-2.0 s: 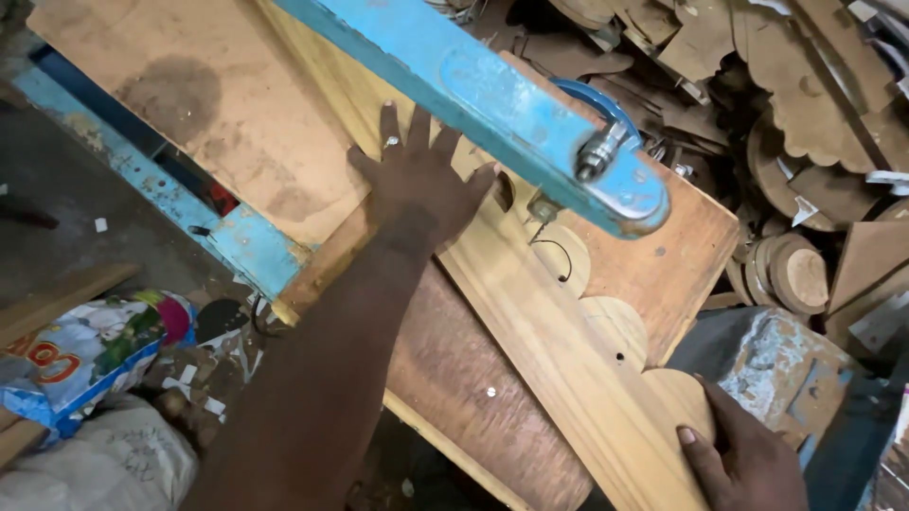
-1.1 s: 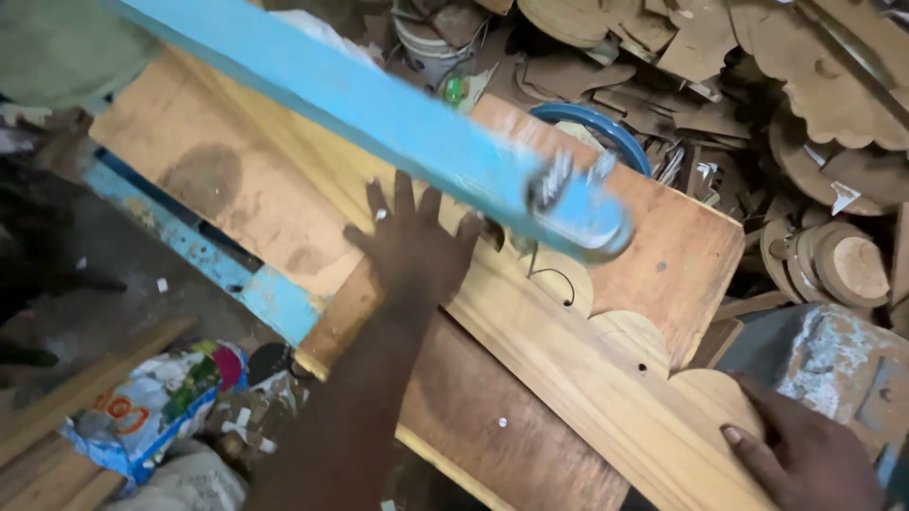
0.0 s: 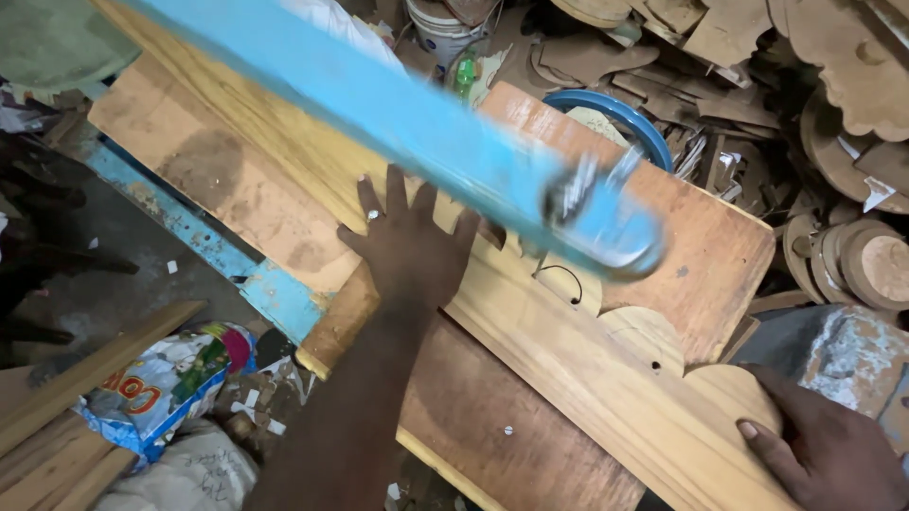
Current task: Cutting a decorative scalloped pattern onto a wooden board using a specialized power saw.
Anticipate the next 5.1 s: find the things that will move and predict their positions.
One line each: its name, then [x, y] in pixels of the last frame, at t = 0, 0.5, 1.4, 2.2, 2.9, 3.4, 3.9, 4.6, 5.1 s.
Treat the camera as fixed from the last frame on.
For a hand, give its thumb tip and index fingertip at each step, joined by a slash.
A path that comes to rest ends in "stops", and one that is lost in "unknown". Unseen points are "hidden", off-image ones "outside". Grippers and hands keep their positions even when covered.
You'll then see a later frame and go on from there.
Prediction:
right hand: [746, 421]/[756, 370] [742, 416]/[755, 367] [741, 414]/[755, 360] [738, 408]/[744, 351] [737, 402]/[742, 344] [735, 399]/[741, 335] stops

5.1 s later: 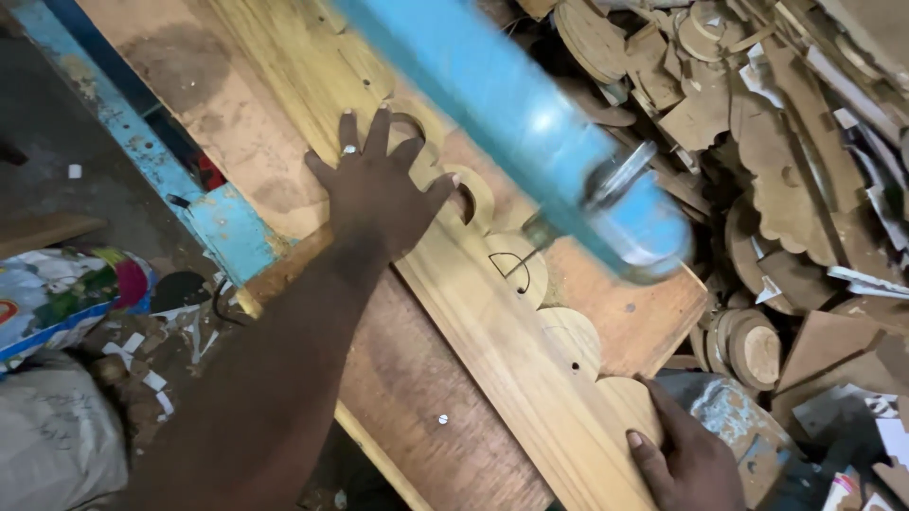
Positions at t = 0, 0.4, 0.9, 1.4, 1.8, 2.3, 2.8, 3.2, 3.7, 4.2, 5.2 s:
right hand: [627, 428]/[645, 374] [630, 429]/[647, 373] [631, 423]/[653, 370] [634, 424]/[655, 369] [649, 431]/[663, 379] [648, 427]/[659, 375] stops

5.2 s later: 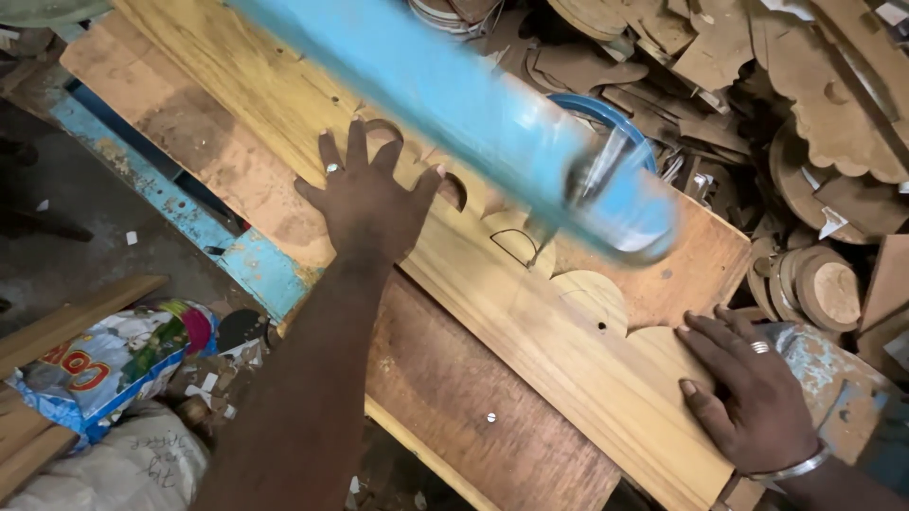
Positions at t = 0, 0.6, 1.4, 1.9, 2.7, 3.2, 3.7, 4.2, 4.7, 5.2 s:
long scalloped wooden board: [402, 200] [410, 213] [425, 218] [424, 218] [417, 214] [420, 211] [421, 210] [423, 208] stops
left hand: [436, 174]/[393, 141] [446, 187]/[399, 144] [459, 192]/[413, 154] [460, 190]/[413, 149] [458, 185]/[412, 150] [458, 183]/[411, 146] stops
right hand: [688, 383]/[689, 328] [695, 390]/[700, 329] [706, 397]/[708, 334] [706, 393]/[708, 333] [708, 383]/[706, 321] stops

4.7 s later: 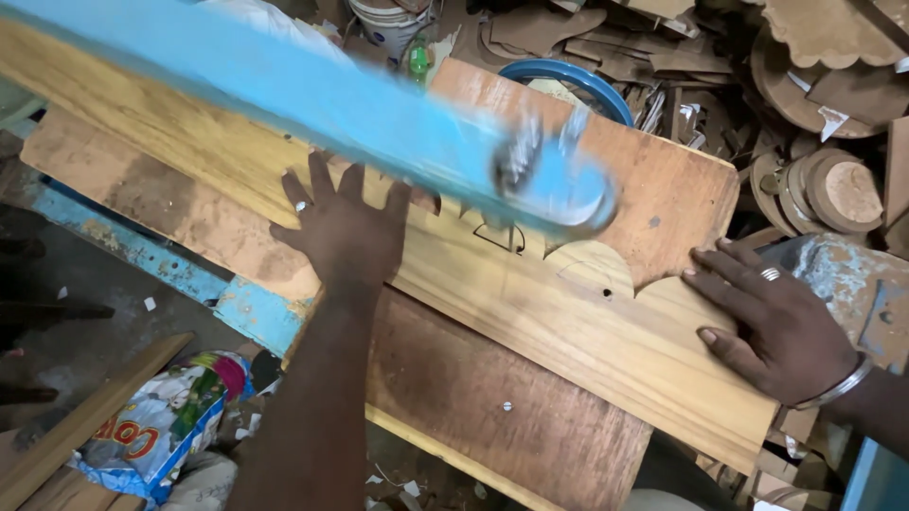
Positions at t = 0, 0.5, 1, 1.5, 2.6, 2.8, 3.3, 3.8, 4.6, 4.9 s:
long scalloped wooden board: [376, 220] [374, 217] [373, 215] [372, 212] [373, 218] [373, 217] [369, 218] [379, 192] [388, 173] [391, 172]
left hand: [406, 185]/[355, 161] [404, 182]/[353, 160] [403, 183]/[354, 159] [401, 184]/[352, 157] [399, 187]/[348, 162] [405, 185]/[354, 156] [412, 185]/[359, 146] [427, 166]/[377, 125] [447, 148]/[395, 92] [446, 151]/[401, 105]
right hand: [708, 334]/[694, 269] [707, 333]/[692, 271] [706, 335]/[692, 273] [708, 333]/[692, 272] [709, 334]/[696, 267] [700, 360]/[696, 289] [672, 418]/[678, 350] [650, 428]/[665, 362] [607, 465]/[621, 386] [611, 462]/[620, 385]

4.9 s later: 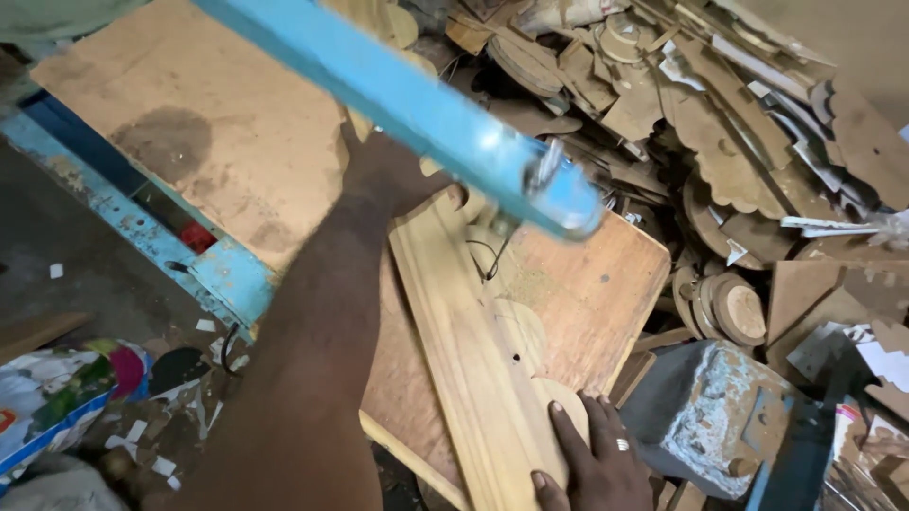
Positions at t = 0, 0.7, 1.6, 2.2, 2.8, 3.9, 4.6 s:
long scalloped wooden board: [411, 185] [372, 220] [355, 353] [406, 412] [405, 416] stops
left hand: [457, 182]/[426, 139] [407, 199]/[371, 160] [397, 330]/[310, 317] [448, 384]/[356, 391] [458, 390]/[381, 388] [467, 395]/[389, 394] [463, 390]/[384, 388]
right hand: [537, 472]/[556, 402] [605, 425]/[596, 361] [629, 234]/[602, 207] [583, 178]/[559, 156] [596, 183]/[581, 157] [611, 198]/[596, 167] [613, 197]/[597, 167]

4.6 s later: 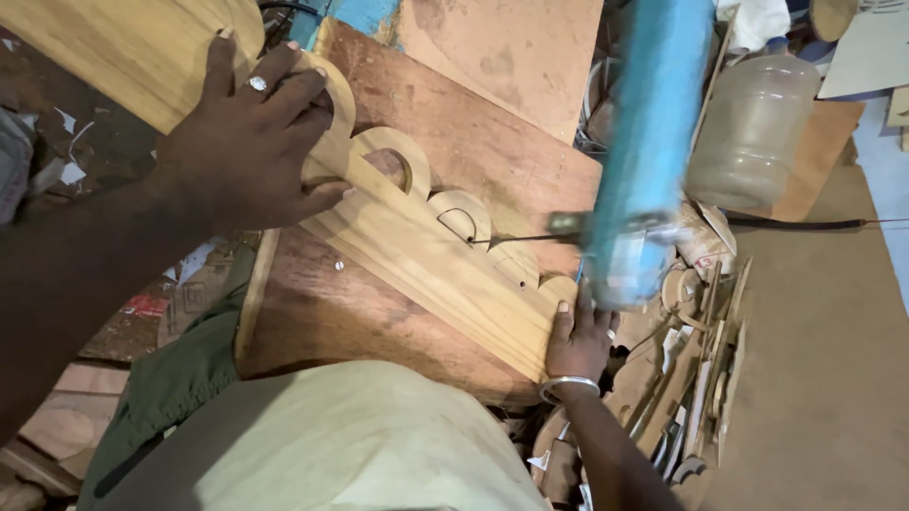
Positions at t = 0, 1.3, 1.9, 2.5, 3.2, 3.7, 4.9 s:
left hand: [335, 193]/[311, 106] [334, 190]/[313, 102] [323, 191]/[309, 106] [315, 179]/[305, 93] [318, 183]/[308, 97] [321, 184]/[306, 104] [342, 182]/[316, 105]
right hand: [562, 306]/[583, 285] [558, 307]/[580, 283] [551, 325]/[576, 299] [547, 326]/[572, 301] [549, 318]/[573, 293] [555, 309]/[579, 283] [561, 297]/[579, 281]

